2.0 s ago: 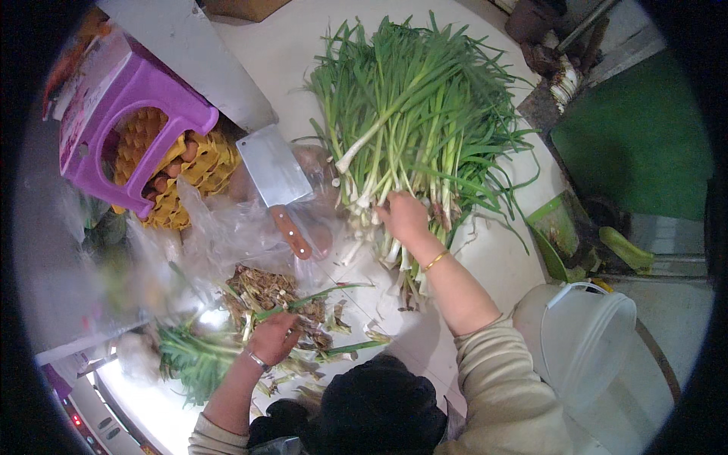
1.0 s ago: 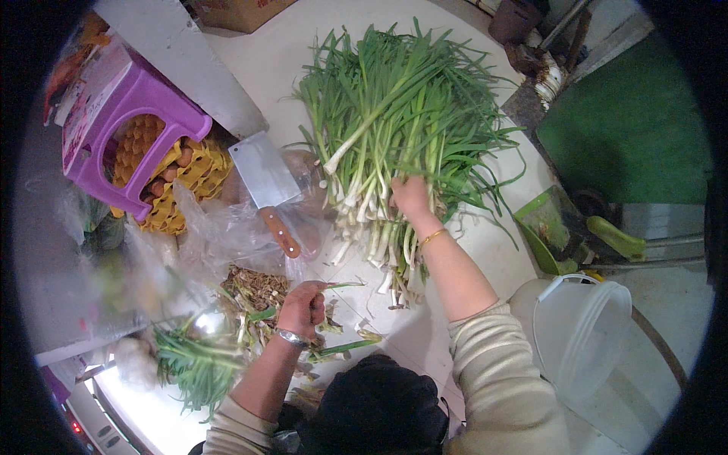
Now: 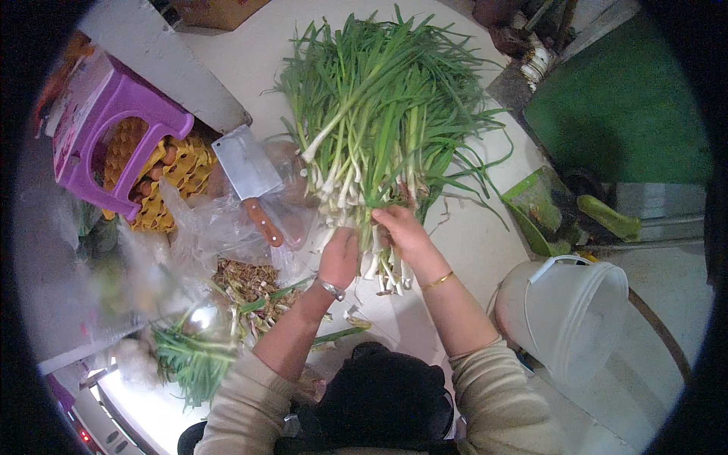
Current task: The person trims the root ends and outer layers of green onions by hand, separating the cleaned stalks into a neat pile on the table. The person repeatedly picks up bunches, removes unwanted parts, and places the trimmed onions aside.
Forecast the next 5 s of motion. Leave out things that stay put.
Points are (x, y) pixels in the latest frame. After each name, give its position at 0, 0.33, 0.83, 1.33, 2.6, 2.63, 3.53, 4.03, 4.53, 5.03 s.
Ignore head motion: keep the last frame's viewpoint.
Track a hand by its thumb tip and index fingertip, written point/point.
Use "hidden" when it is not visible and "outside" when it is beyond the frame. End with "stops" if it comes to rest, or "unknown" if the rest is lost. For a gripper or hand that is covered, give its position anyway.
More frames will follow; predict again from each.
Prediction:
green onion: (383, 171) (368, 177) (375, 209) (375, 209) hidden hidden hidden hidden hidden hidden
left hand: (353, 239)/(354, 236) (338, 245)/(345, 245) (334, 278)/(340, 278) (321, 276)/(321, 279) (287, 300)/(296, 300) (287, 300)/(297, 300) (279, 305)/(286, 304) (280, 308)/(286, 308) (301, 288)/(309, 291) (324, 211)/(318, 211)
right hand: (378, 207)/(373, 218) (358, 214)/(358, 224) (363, 236)/(356, 253) (333, 291)/(337, 289) (341, 216)/(339, 221) (340, 214)/(338, 219) (338, 218)/(337, 226) (339, 202)/(339, 204) (350, 232)/(346, 242) (345, 273)/(345, 274)

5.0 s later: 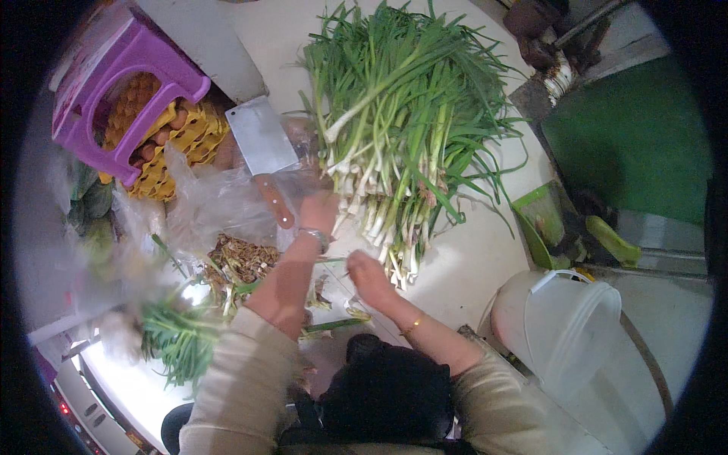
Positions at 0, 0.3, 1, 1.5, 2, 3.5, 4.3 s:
green onion: hidden hidden hidden hidden hidden (434, 188) (424, 146)
handful of onion peelings: hidden hidden hidden hidden hidden (371, 230) (342, 266)
left hand: (338, 196)/(330, 195) (341, 227)/(332, 213) (332, 261)/(334, 257) (345, 270)/(363, 270) (302, 245)/(309, 259) (374, 225)/(380, 231) (343, 252)/(350, 253)
right hand: (354, 263)/(353, 264) (414, 238)/(418, 228) (417, 246)/(418, 249) (346, 294)/(344, 281) (398, 228)/(396, 216) (421, 209)/(410, 211) (415, 176)/(425, 175)

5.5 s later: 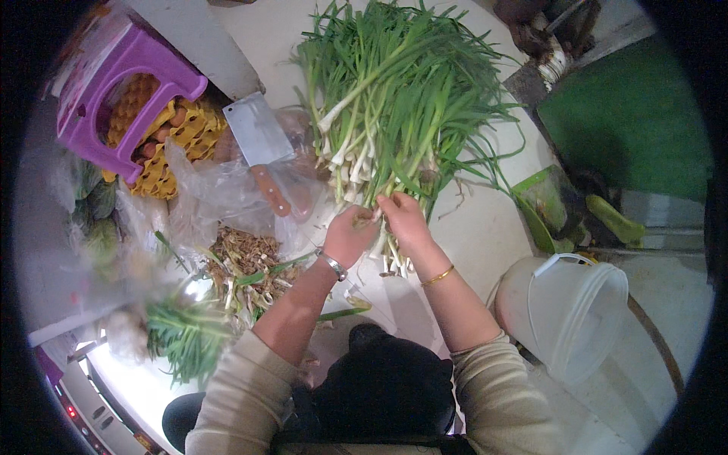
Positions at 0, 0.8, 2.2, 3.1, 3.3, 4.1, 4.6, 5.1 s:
green onion: (412, 165) (395, 185) hidden hidden hidden hidden hidden hidden
handful of onion peelings: (364, 222) (331, 233) hidden hidden hidden (337, 230) (334, 228) (331, 226)
left hand: (377, 224)/(369, 217) (327, 196)/(335, 205) (375, 211)/(368, 207) (366, 204)/(371, 205) (361, 208)/(368, 210) (333, 216)/(341, 211) (367, 204)/(359, 205) (330, 210)/(335, 204)
right hand: (382, 196)/(380, 206) (391, 203)/(387, 210) (391, 188)/(389, 203) (386, 180)/(385, 191) (383, 183)/(378, 193) (390, 181)/(384, 190) (387, 180)/(385, 186) (420, 169)/(431, 171)

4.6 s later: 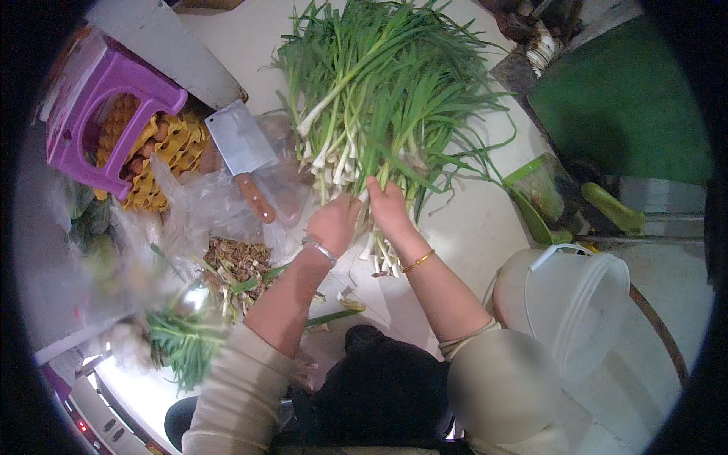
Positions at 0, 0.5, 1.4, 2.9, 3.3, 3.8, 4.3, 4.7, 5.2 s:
green onion: (398, 151) (396, 149) (380, 148) (385, 173) hidden hidden hidden hidden hidden
handful of onion peelings: (320, 232) (316, 230) hidden (363, 237) (354, 232) (382, 259) (270, 307) (261, 309) (281, 281)
left hand: (351, 206)/(344, 207) (314, 214)/(319, 207) (365, 206)/(357, 208) (361, 220)/(371, 226) (350, 219)/(366, 225) (381, 266)/(377, 265) (277, 313)/(283, 307) (268, 313)/(275, 308) (281, 280)/(294, 277)
right hand: (371, 180)/(370, 186) (406, 166)/(418, 167) (404, 211)/(395, 222) (393, 220)/(395, 215) (350, 246)/(355, 219) (394, 162)/(390, 168) (307, 157)/(317, 152) (343, 125)/(355, 126) (296, 281)/(300, 280)

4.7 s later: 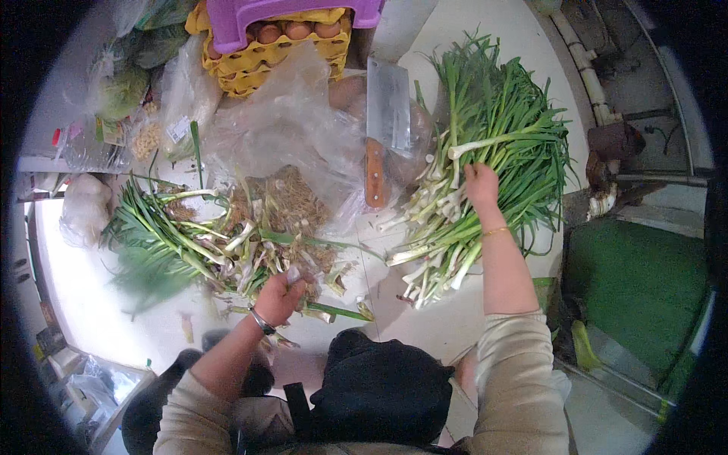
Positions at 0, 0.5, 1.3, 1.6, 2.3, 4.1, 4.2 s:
handful of onion peelings: (295, 275) (339, 263) (264, 254) (255, 257) (291, 267) (293, 281) (294, 281)
left hand: (302, 285)/(309, 282) (347, 265)/(353, 267) (277, 250)/(280, 261) (271, 259)/(278, 260) (307, 274)/(310, 275) (308, 289)/(312, 292) (309, 289)/(313, 291)
right hand: (466, 165)/(472, 173) (355, 272)/(355, 272) (462, 223)/(453, 208) (455, 249)/(449, 236) (416, 300)/(412, 302) (435, 281)/(437, 280) (438, 281)/(438, 280)

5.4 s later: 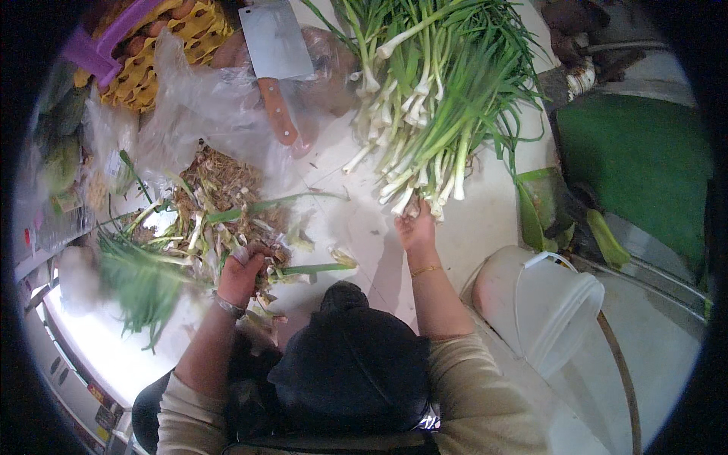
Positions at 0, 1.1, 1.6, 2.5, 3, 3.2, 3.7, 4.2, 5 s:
green onion: hidden (348, 43) (348, 43) (347, 18) (366, 52) (373, 81) (379, 92) (376, 90) (351, 50)
handful of onion peelings: (245, 253) (247, 227) hidden hidden hidden hidden hidden hidden hidden
left hand: (262, 257)/(268, 257) (263, 226)/(255, 214) (208, 219)/(205, 194) (206, 268)/(217, 261) (279, 198)/(291, 200) (338, 156)/(336, 163) (357, 150)/(357, 172) (351, 170)/(346, 165) (265, 236)/(264, 235)
right hand: (421, 198)/(414, 200) (263, 212)/(247, 223) (202, 190)/(188, 210) (364, 93)/(382, 88) (380, 122)/(369, 123) (381, 146)/(365, 151) (364, 167)/(366, 172) (369, 150)/(360, 159) (362, 102)/(364, 98)

